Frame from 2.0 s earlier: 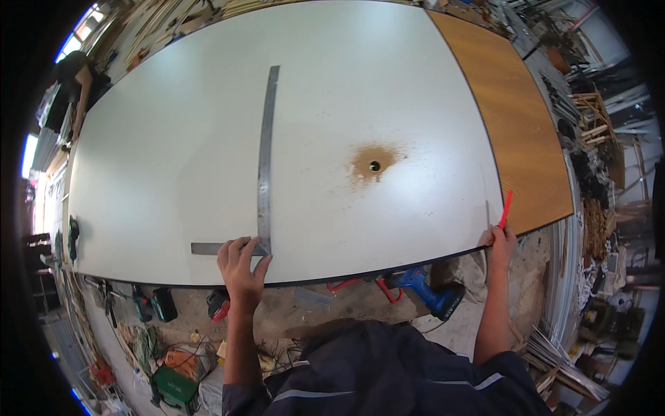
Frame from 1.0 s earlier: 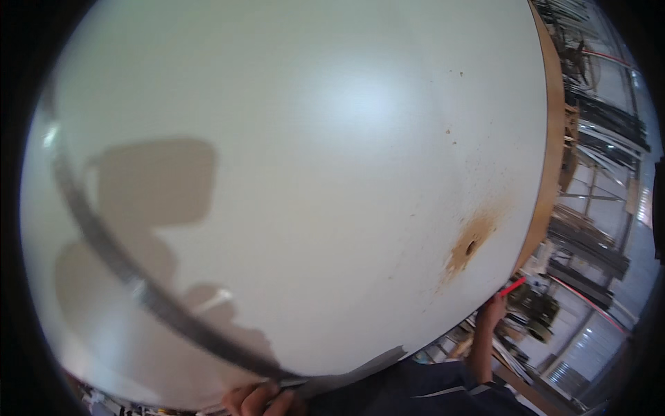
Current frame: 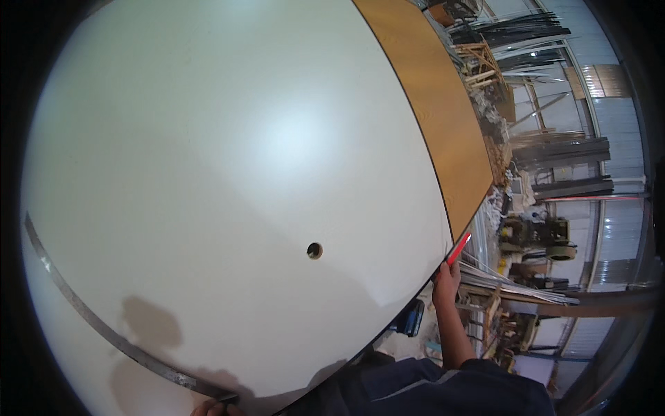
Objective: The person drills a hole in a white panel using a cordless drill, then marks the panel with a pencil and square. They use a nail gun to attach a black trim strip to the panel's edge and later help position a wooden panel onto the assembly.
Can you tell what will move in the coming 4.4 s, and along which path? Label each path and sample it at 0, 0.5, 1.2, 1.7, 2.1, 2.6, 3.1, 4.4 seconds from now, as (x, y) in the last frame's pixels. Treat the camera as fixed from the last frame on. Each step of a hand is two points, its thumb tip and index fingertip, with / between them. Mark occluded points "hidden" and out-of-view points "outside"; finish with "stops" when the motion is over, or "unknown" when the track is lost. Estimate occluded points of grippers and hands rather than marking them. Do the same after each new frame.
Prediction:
steel L-shaped square: (114, 338) (112, 327) (100, 328) (102, 335) (121, 346) (134, 347) (134, 345) (127, 340)
red carpenter's pencil: (458, 250) (448, 244) (454, 221) (455, 219) (457, 211) (402, 199) (423, 176) (394, 238)
left hand: (227, 404)/(217, 403) (206, 386)/(196, 385) (218, 392)/(200, 396) (208, 398)/(188, 400) (218, 394)/(201, 397) (218, 385)/(205, 392) (229, 382)/(216, 393) (221, 385)/(210, 393)
right hand: (442, 262)/(442, 259) (432, 257)/(432, 257) (452, 241)/(446, 238) (453, 237)/(447, 231) (457, 228)/(449, 224) (425, 240)/(410, 215) (440, 188)/(415, 175) (372, 261)/(359, 256)

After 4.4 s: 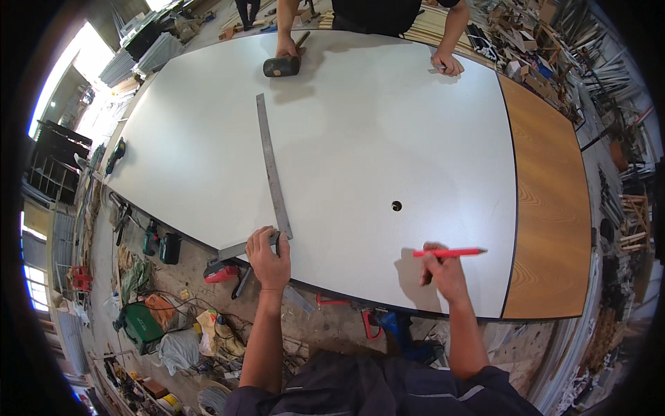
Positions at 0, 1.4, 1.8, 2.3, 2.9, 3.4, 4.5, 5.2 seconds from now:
steel L-shaped square: (272, 175) (274, 174) (276, 176) (274, 177) (257, 202) (266, 210) stops
red carpenter's pencil: (450, 253) (448, 272) (453, 272) (457, 285) (444, 268) (414, 205) (416, 206) (427, 251)
left hand: (282, 237)/(273, 231) (290, 233)/(276, 226) (298, 235)/(281, 226) (282, 232)/(265, 224) (262, 258)/(246, 242) (386, 238)/(386, 213) (395, 238)/(391, 209) (363, 269)/(365, 242)
right hand: (426, 254)/(421, 250) (429, 270)/(425, 262) (435, 266)/(434, 258) (443, 274)/(444, 265) (431, 255)/(422, 266) (414, 223)/(414, 214) (418, 225)/(416, 215) (410, 261)/(414, 249)

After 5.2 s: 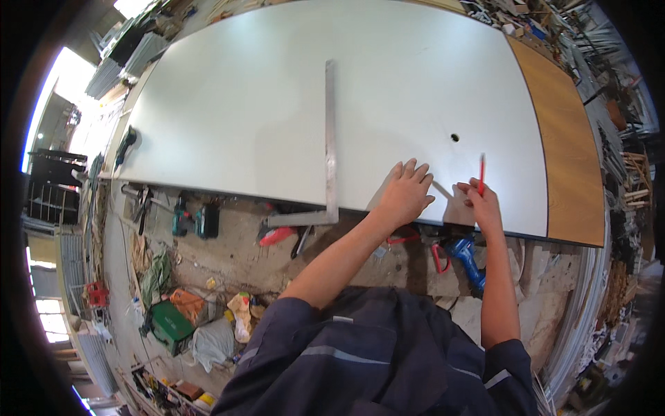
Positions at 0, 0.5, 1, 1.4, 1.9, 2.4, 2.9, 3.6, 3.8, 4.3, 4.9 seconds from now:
red carpenter's pencil: (482, 177) (424, 202) (407, 207) (439, 201) (435, 206) (421, 227) (420, 222) (424, 224) (426, 225) (432, 226) (452, 215)
left hand: (432, 199)/(429, 173) (423, 210)/(425, 181) (421, 206)/(425, 181) (420, 207)/(426, 189) (422, 215)/(430, 192) (424, 226)/(433, 194) (424, 231)/(432, 198) (424, 227)/(430, 194) (425, 232)/(433, 198) (418, 223)/(430, 193) (410, 224)/(417, 198)
right hand: (470, 187)/(468, 178) (412, 216)/(398, 203) (403, 225)/(394, 215) (422, 223)/(411, 208) (423, 227)/(413, 223) (421, 234)/(414, 229) (419, 233)/(414, 231) (423, 234)/(415, 230) (423, 239)/(416, 229) (417, 238)/(410, 230) (428, 230)/(424, 221)

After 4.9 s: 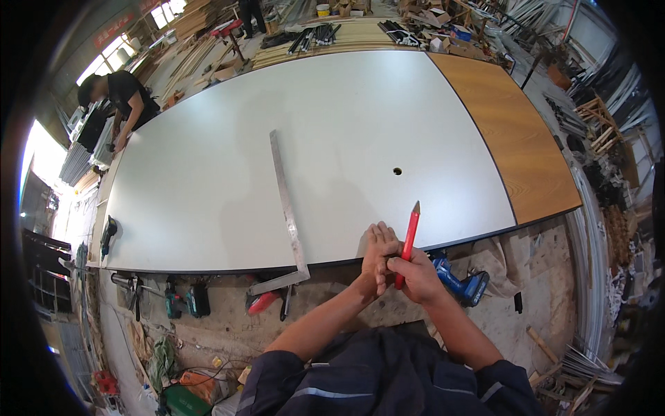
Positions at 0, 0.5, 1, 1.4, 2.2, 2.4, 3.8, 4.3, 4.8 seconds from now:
steel L-shaped square: (288, 213) (285, 198) (293, 198) (287, 209) (308, 366) (324, 361) (331, 307) (349, 299) (325, 289)
red carpenter's pencil: (409, 241) (462, 284) (455, 271) (439, 283) (442, 294) (452, 294) (427, 305) (378, 290) (358, 280)
left hand: (381, 261)/(382, 236) (314, 241)/(296, 228) (303, 244)/(285, 236) (291, 247)/(283, 247) (323, 363)/(322, 359) (358, 358)/(357, 352) (332, 310)/(333, 312) (360, 320)/(357, 321) (340, 385)/(338, 389)
right hand: (391, 262)/(385, 255) (446, 290)/(443, 288) (442, 279)/(438, 275) (428, 294)/(424, 291) (440, 309)/(436, 303) (449, 308)/(443, 302) (432, 317)/(430, 313) (388, 301)/(385, 294) (376, 287)/(371, 273)

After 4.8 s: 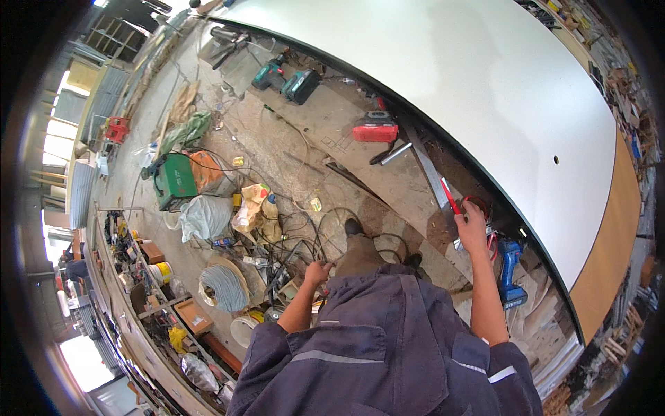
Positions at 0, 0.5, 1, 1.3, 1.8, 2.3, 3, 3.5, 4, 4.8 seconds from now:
left hand: (332, 265)/(324, 267) (322, 243)/(321, 248) (298, 246)/(300, 253) (295, 250)/(297, 256) (286, 224)/(288, 231) (241, 185)/(243, 191) (227, 185)/(231, 192) (192, 162)/(197, 166) (181, 118)/(184, 122) (213, 20)/(222, 9)
right hand: (458, 216)/(464, 202) (451, 209)/(456, 198) (364, 161)/(358, 144) (344, 139)/(340, 125) (349, 146)/(356, 140) (265, 91)/(271, 91) (217, 86)/(218, 87) (195, 59)/(197, 58) (213, 29)/(215, 31) (244, 21)/(250, 21)

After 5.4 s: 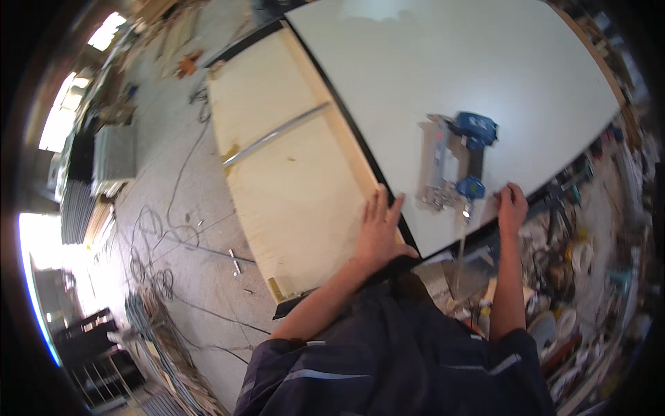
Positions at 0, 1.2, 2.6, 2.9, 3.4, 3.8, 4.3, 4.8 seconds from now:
blue pneumatic nail gun: (462, 158) (482, 154) (447, 259) (439, 266) (424, 260) (438, 262) (373, 139) (366, 136)
left hand: (413, 254)/(397, 197) (375, 241)/(364, 227) (368, 246)/(368, 241) (374, 253)/(373, 247) (366, 254)/(366, 250) (364, 255)/(362, 250) (377, 253)/(375, 249) (374, 252)/(374, 250)
right hand: (504, 187)/(503, 183) (489, 158)/(487, 147) (444, 272)/(442, 265) (435, 277)/(440, 266) (422, 284)/(432, 266) (432, 273)/(434, 262) (366, 141)/(377, 141) (367, 144)/(376, 139)

